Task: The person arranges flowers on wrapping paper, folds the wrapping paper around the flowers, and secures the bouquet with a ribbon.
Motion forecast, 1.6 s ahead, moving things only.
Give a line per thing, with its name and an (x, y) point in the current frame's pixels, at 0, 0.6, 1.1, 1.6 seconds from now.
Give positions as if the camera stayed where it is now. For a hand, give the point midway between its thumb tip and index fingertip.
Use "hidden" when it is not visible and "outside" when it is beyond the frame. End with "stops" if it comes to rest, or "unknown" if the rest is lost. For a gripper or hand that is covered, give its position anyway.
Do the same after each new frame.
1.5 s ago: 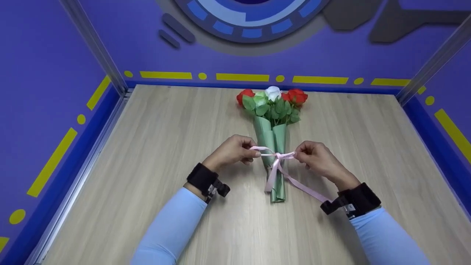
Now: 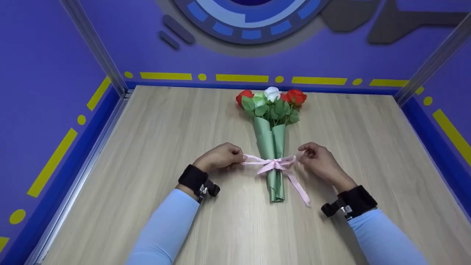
right hand: (299, 159) (269, 175) (269, 184) (267, 157)

